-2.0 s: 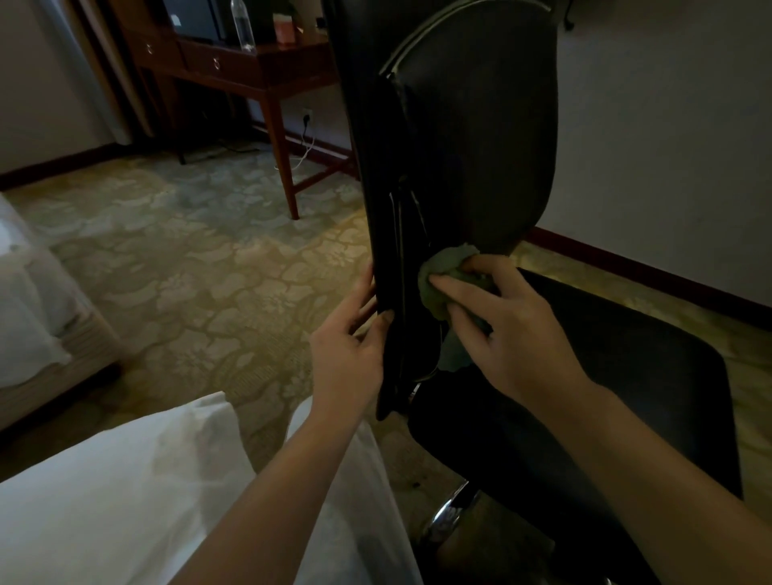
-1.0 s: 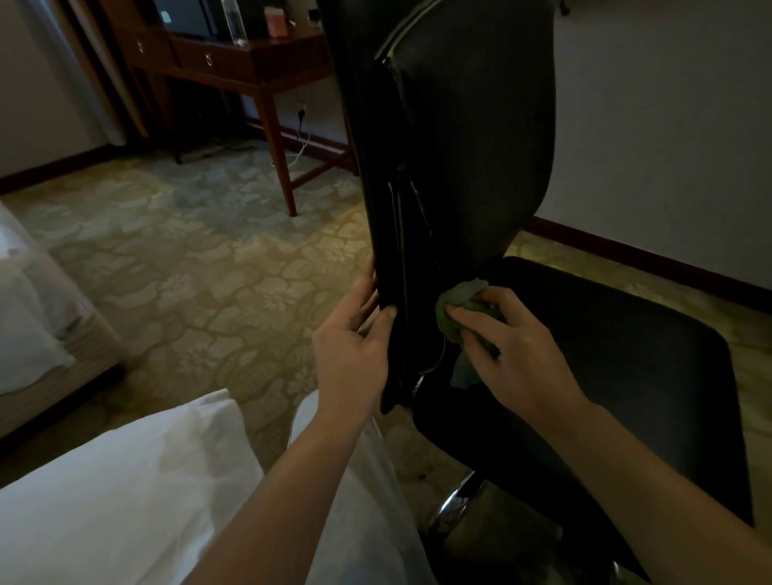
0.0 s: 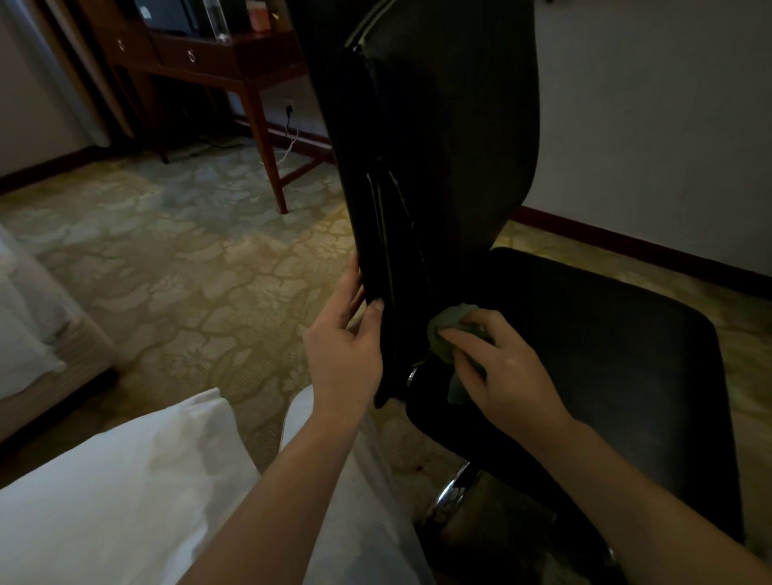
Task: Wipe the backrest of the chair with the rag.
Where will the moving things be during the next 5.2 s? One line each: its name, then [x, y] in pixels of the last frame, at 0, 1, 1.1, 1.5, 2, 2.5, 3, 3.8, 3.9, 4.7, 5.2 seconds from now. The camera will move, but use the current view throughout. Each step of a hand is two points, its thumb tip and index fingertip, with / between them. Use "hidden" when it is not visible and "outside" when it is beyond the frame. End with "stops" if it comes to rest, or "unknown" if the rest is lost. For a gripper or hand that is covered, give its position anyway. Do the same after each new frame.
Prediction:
green rag: [452, 332] [453, 317] [447, 311] [444, 375] [436, 316] [436, 371] [438, 329] [433, 349] [433, 353] [426, 370] [433, 368]
black leather office chair: [489, 251] [489, 258] [488, 257] [489, 262] [491, 266] [484, 269] [482, 272] [475, 291] [475, 290] [464, 295] [466, 290]
left hand: [375, 302]/[352, 251] [377, 321]/[360, 280] [377, 322]/[360, 280] [377, 321]/[360, 280] [377, 322]/[362, 280] [379, 320]/[366, 280] [377, 324]/[360, 282] [379, 333]/[368, 298] [382, 341]/[368, 305] [384, 347]/[370, 306] [377, 330]/[369, 294]
right hand: [454, 353]/[443, 328] [453, 343]/[445, 311] [447, 334]/[439, 301] [455, 399]/[440, 373] [438, 337]/[435, 306] [442, 391]/[437, 372] [444, 344]/[445, 328] [432, 364]/[435, 349] [430, 366]/[434, 354] [421, 384]/[422, 371] [435, 386]/[440, 356]

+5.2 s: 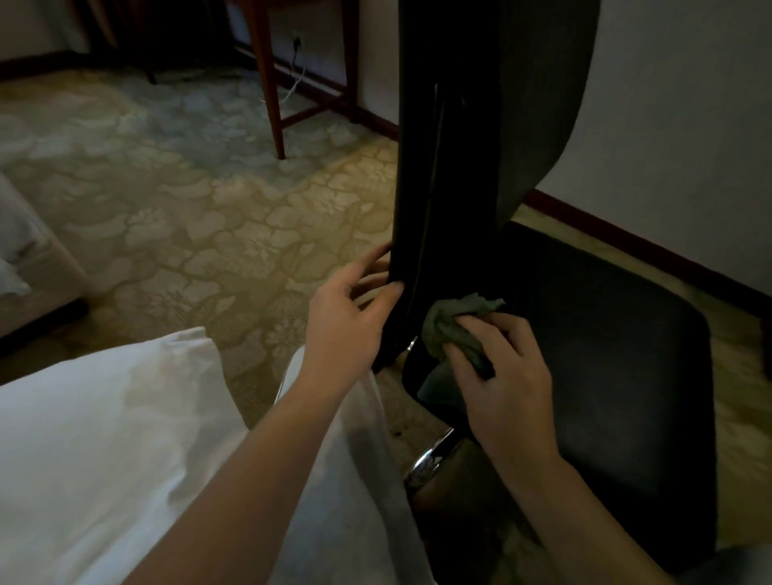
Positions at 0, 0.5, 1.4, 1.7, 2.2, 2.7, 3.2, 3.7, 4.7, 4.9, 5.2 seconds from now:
green rag: [454, 330] [538, 124] [510, 162] [466, 111] [498, 194] [450, 138] [484, 148] [457, 150] [426, 221] [430, 281] [448, 216]
black leather office chair: [507, 247] [527, 258] [543, 203] [535, 204] [533, 206] [536, 199] [536, 212] [542, 202] [546, 190] [543, 188] [545, 176]
left hand: [398, 282]/[395, 240] [418, 63]/outside [395, 92]/[399, 18] [395, 66]/[421, 84] [409, 123]/[405, 77] [412, 119]/[415, 64] [417, 117]/[409, 66] [418, 121]/[414, 57] [417, 161]/[411, 78] [419, 165]/[415, 82] [416, 168]/[408, 84]
right hand: [453, 349]/[462, 318] [530, 156]/[559, 73] [501, 181]/[515, 129] [459, 152]/[462, 108] [492, 227]/[499, 186] [438, 186]/[438, 157] [475, 183]/[486, 130] [449, 213]/[457, 156] [422, 245]/[425, 219] [432, 305]/[428, 280] [452, 236]/[456, 198]

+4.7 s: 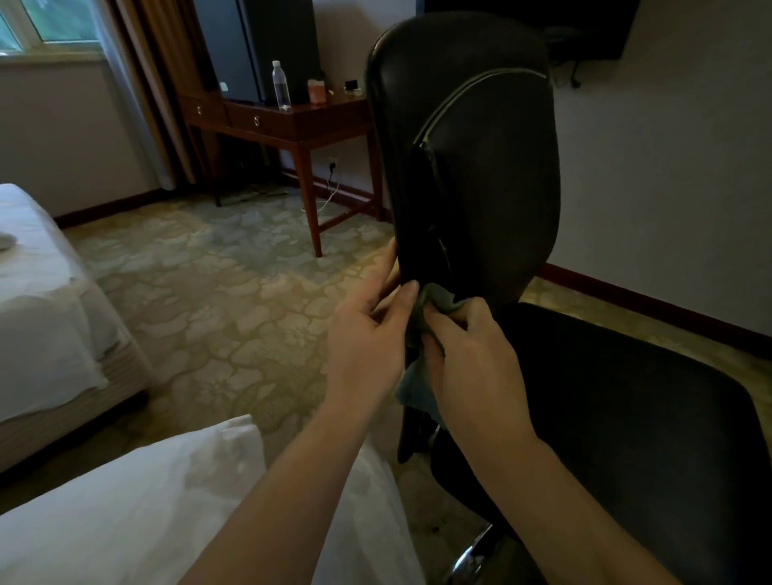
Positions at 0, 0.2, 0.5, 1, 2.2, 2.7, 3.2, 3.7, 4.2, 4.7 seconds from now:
green rag: [426, 323] [436, 370] [439, 321] [443, 385] [439, 339] [451, 399] [423, 365] [454, 408] [424, 389] [437, 388]
left hand: [411, 286]/[401, 237] [413, 288]/[403, 239] [412, 289]/[399, 239] [412, 289]/[401, 238] [409, 295]/[403, 245] [415, 312]/[404, 255] [417, 315]/[406, 270] [422, 329]/[403, 277] [421, 330]/[403, 281] [418, 350]/[401, 289]
right hand: [425, 342]/[425, 321] [440, 391]/[434, 369] [444, 336]/[445, 307] [443, 411]/[436, 393] [445, 360]/[447, 332] [454, 433]/[448, 407] [427, 379]/[428, 362] [456, 427]/[455, 398] [427, 400]/[426, 380] [443, 403]/[444, 368]

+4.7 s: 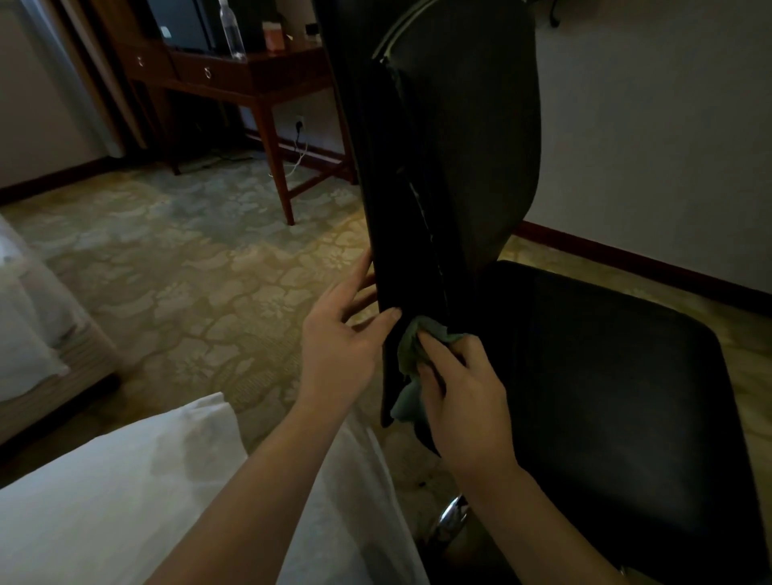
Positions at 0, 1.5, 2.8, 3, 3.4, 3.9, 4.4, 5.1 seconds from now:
green rag: [416, 351] [419, 407] [407, 371] [404, 411] [413, 378] [416, 423] [501, 325] outside
black leather office chair: [489, 265] [486, 290] [487, 288] [488, 290] [488, 290] [491, 298] [502, 275] [497, 223]
left hand: [394, 312]/[371, 245] [397, 330]/[378, 275] [393, 344]/[376, 296] [394, 342]/[376, 296] [393, 343]/[375, 297] [393, 344]/[375, 298] [394, 312]/[368, 257] [332, 34]/outside
right hand: [423, 366]/[423, 330] [422, 425]/[422, 397] [412, 380]/[413, 365] [416, 420]/[416, 407] [422, 388]/[423, 373] [422, 430]/[420, 424] [513, 337]/[505, 318] [413, 19]/outside

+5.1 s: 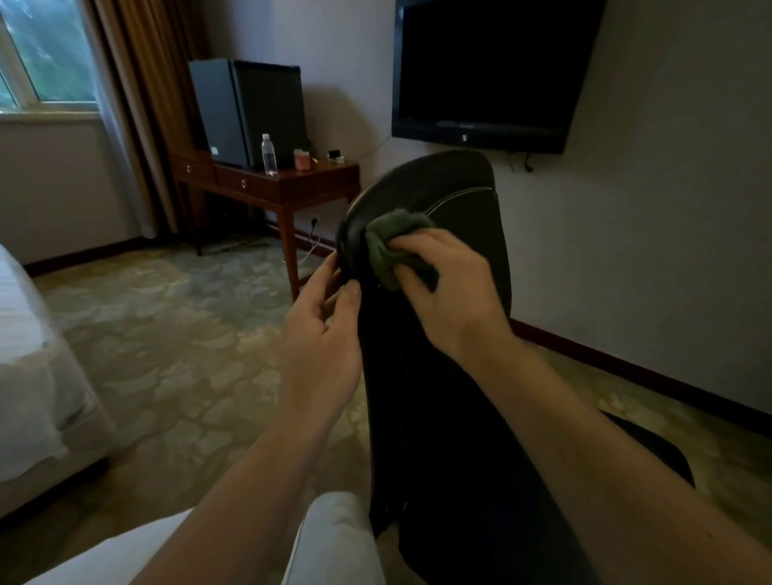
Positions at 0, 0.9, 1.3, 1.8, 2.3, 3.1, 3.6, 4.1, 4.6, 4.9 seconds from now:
green rag: [392, 242] [409, 239] [393, 253] [411, 234] [410, 225] [414, 225] [407, 228] [409, 221] [406, 238] [424, 207]
black leather office chair: [449, 404] [435, 366] [433, 367] [432, 356] [431, 365] [428, 341] [424, 342] [429, 339] [440, 346] [436, 336]
left hand: [349, 281]/[354, 247] [373, 298]/[356, 241] [378, 309]/[363, 242] [374, 308]/[356, 241] [374, 304]/[353, 239] [378, 262]/[367, 262] [395, 279]/[344, 218] [398, 303]/[347, 262] [406, 309]/[356, 265] [398, 307]/[350, 263]
right hand: [400, 266]/[388, 235] [403, 251]/[399, 233] [388, 276]/[384, 236] [399, 249]/[400, 229] [401, 243]/[400, 220] [404, 246]/[409, 218] [399, 253]/[404, 225] [399, 238]/[407, 224] [401, 260]/[400, 240] [418, 222]/[423, 210]

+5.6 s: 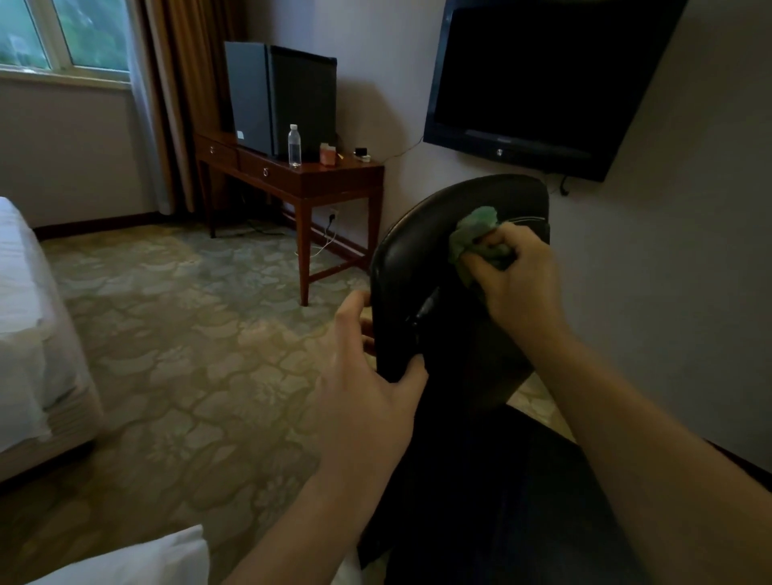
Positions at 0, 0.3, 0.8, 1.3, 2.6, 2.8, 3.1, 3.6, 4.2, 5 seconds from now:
green rag: [475, 240] [448, 273] [473, 249] [457, 258] [482, 216] [493, 216] [475, 224] [499, 213] [511, 208] [524, 205]
black leather office chair: [470, 410] [472, 430] [470, 425] [472, 419] [480, 351] [483, 355] [486, 352] [487, 350] [494, 346] [505, 326]
left hand: [428, 354]/[384, 296] [431, 354]/[378, 296] [427, 376]/[382, 307] [414, 406]/[426, 360] [435, 293]/[435, 270] [440, 292]/[439, 267] [448, 281]/[441, 271] [443, 280]/[442, 267] [446, 275]/[450, 259] [461, 268]/[463, 246]
right hand: [462, 253]/[469, 245] [437, 298]/[443, 283] [464, 261]/[473, 254] [448, 278]/[449, 257] [471, 231]/[474, 222] [488, 226]/[493, 220] [471, 241]/[472, 228] [496, 224]/[499, 219] [505, 219]/[508, 211] [521, 216]/[525, 210]

